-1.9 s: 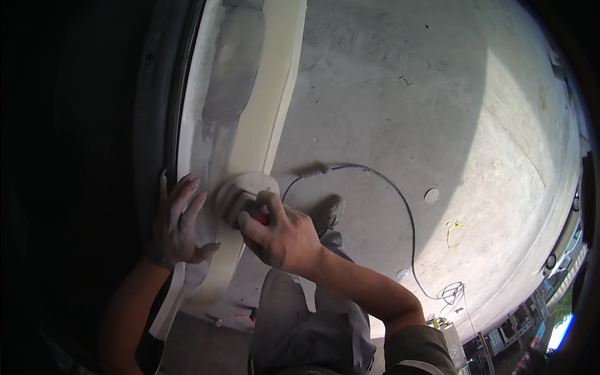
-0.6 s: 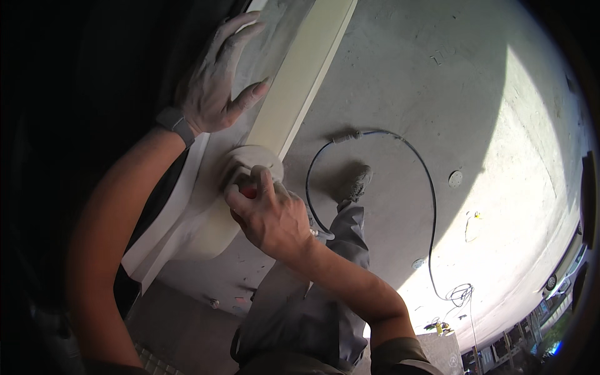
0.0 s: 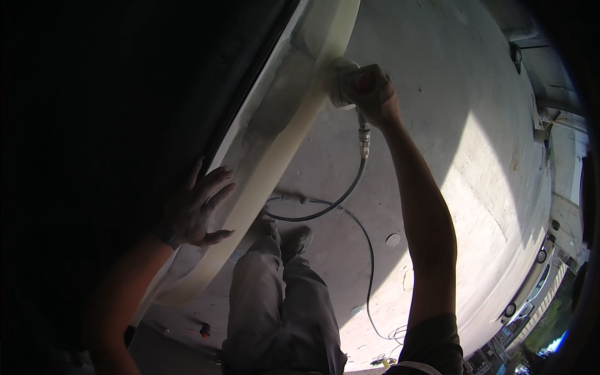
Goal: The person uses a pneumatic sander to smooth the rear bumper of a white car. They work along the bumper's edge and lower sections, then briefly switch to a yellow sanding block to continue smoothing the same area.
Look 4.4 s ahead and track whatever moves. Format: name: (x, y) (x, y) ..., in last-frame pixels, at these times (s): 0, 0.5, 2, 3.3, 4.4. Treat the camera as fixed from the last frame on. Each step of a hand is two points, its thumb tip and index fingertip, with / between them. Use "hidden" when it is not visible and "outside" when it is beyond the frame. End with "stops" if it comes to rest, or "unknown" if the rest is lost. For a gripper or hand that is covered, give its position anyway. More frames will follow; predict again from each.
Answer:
pneumatic orbital sander with air hose: (351, 84) (269, 168) (308, 115) (299, 89) (301, 109)
left hand: (231, 234)/(233, 184) (269, 246)/(264, 220) (344, 172)/(323, 132) (319, 161)/(310, 145) (329, 184)/(325, 164)
right hand: (343, 91)/(359, 76) (268, 189)/(269, 172) (305, 134)/(297, 95) (283, 96)/(290, 66) (288, 120)/(287, 90)

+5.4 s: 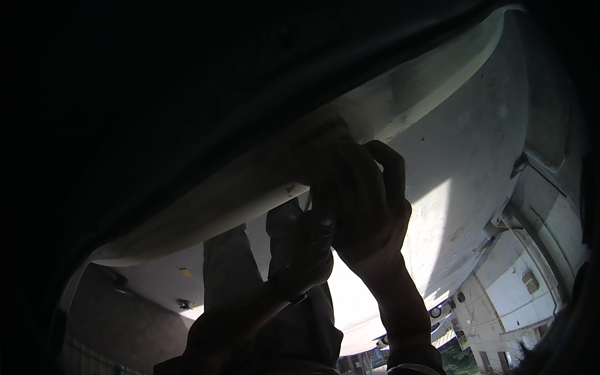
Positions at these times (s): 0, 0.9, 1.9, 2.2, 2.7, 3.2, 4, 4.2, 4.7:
pneumatic orbital sander with air hose: (330, 157) (323, 166) (332, 175) (338, 166) (314, 168) (369, 170) (346, 141) (327, 155) (381, 127)
left hand: (330, 226)/(332, 198) (327, 231)/(331, 207) (332, 241)/(343, 210) (322, 237)/(334, 211) (309, 236)/(319, 214) (361, 231)/(368, 219) (316, 233)/(321, 204) (318, 230)/(320, 199) (349, 196)/(359, 169)
right hand: (320, 183)/(337, 155) (317, 187)/(338, 154) (330, 203)/(349, 172) (321, 195)/(343, 164) (306, 205)/(324, 167) (361, 200)/(396, 171) (343, 172)/(362, 154) (308, 186)/(325, 156) (387, 149)/(416, 113)

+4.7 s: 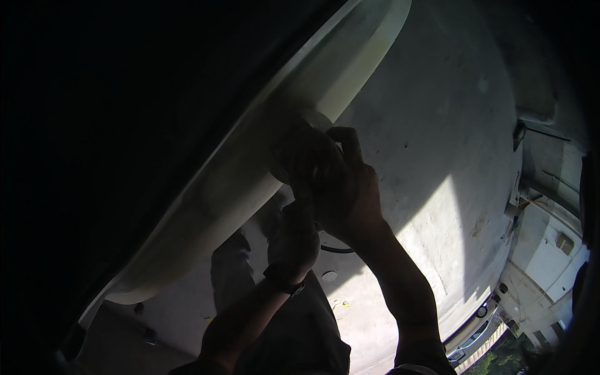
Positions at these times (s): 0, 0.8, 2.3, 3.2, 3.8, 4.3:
pneumatic orbital sander with air hose: (304, 152) (288, 150) (331, 85) (308, 105) (320, 106) (298, 149)
left hand: (307, 221)/(309, 194) (298, 217)/(294, 190) (342, 166)/(335, 120) (329, 181)/(320, 145) (335, 170)/(340, 131) (308, 208)/(312, 185)
right hand: (295, 170)/(307, 129) (277, 166)/(281, 135) (334, 86)/(337, 65) (296, 108)/(303, 79) (310, 117)/(316, 95) (287, 168)/(287, 132)

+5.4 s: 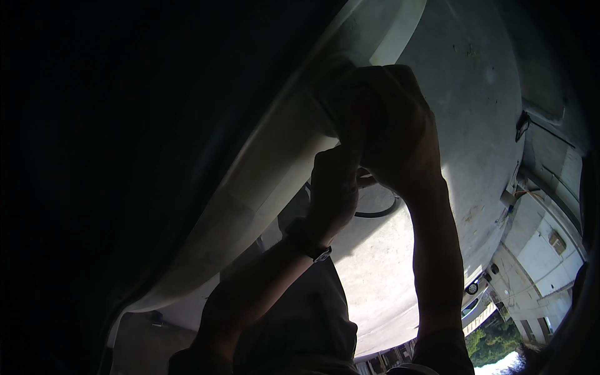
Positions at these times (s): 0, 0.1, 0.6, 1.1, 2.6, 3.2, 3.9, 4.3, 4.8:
pneumatic orbital sander with air hose: (342, 98) (339, 103) (303, 128) (350, 85) hidden hidden (401, 214) (406, 272) (480, 284)
left hand: (347, 169)/(358, 155) (342, 169)/(355, 160) (313, 223)/(296, 187) (333, 172)/(342, 154) (285, 237)/(299, 216) (292, 217)/(308, 203) (265, 266)/(261, 251) (285, 243)/(282, 218) (462, 283)/(477, 258)
right hand: (338, 119)/(346, 94) (333, 122)/(340, 102) (300, 170)/(303, 144) (349, 100)/(357, 77) (272, 218)/(270, 198) (291, 200)/(290, 184) (399, 218)/(410, 209) (402, 277)/(421, 272) (484, 298)/(484, 261)

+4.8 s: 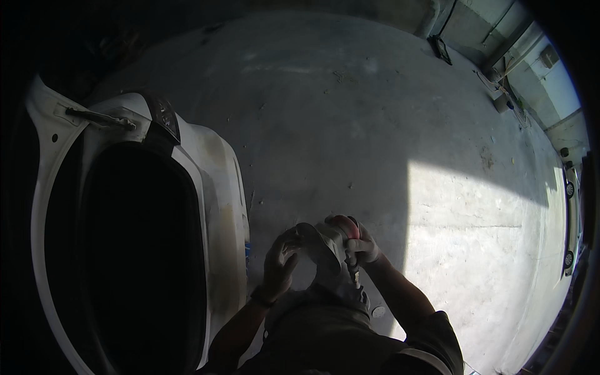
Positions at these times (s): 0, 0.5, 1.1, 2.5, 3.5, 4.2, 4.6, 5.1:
pneumatic orbital sander with air hose: (333, 239) (405, 226) (383, 327) (350, 114) (214, 60) (211, 73) stops
blue-grey sanding disc: (307, 239) (392, 206) (353, 195) hidden hidden hidden hidden hidden
left hand: (300, 252)/(295, 232) (387, 207)/(383, 207) (342, 179)/(339, 181) (215, 92)/(212, 90) (154, 104)/(155, 109) (153, 100)/(154, 104) (124, 93)/(125, 95) (119, 78)/(118, 82)
right hand: (348, 242)/(328, 223) (416, 230)/(414, 228) (385, 315)/(381, 319) (350, 123)/(354, 113) (215, 62)/(216, 56) (217, 61)/(223, 61) (186, 55)/(191, 56) (147, 44)/(148, 44)

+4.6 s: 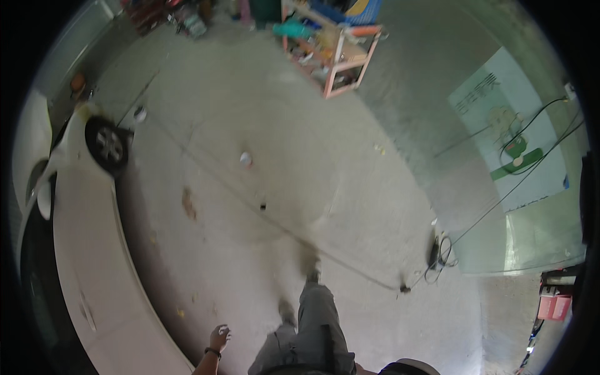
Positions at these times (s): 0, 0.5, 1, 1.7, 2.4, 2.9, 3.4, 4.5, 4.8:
red plastic spreader: hidden hidden (327, 53) (313, 66) (293, 84) (253, 103) (245, 128) (279, 240) (334, 313)
slim yellow tool: hidden hidden hidden hidden hidden hidden hidden (381, 180) (404, 295)
left hand: (227, 330)/(226, 326) (243, 200)/(239, 198) (316, 69)/(316, 69) (318, 64)/(320, 63) (304, 62)/(314, 63) (316, 68)/(317, 69) (315, 55)/(315, 53) (382, 189)/(380, 189) (398, 298)/(402, 303)
right hand: (352, 366)/(354, 365) (367, 180)/(369, 177) (351, 189)/(352, 193) (304, 143)/(309, 151) (301, 86)/(305, 92) (243, 133)/(244, 140) (240, 144)/(241, 151) (292, 270)/(283, 268) (348, 354)/(340, 350)

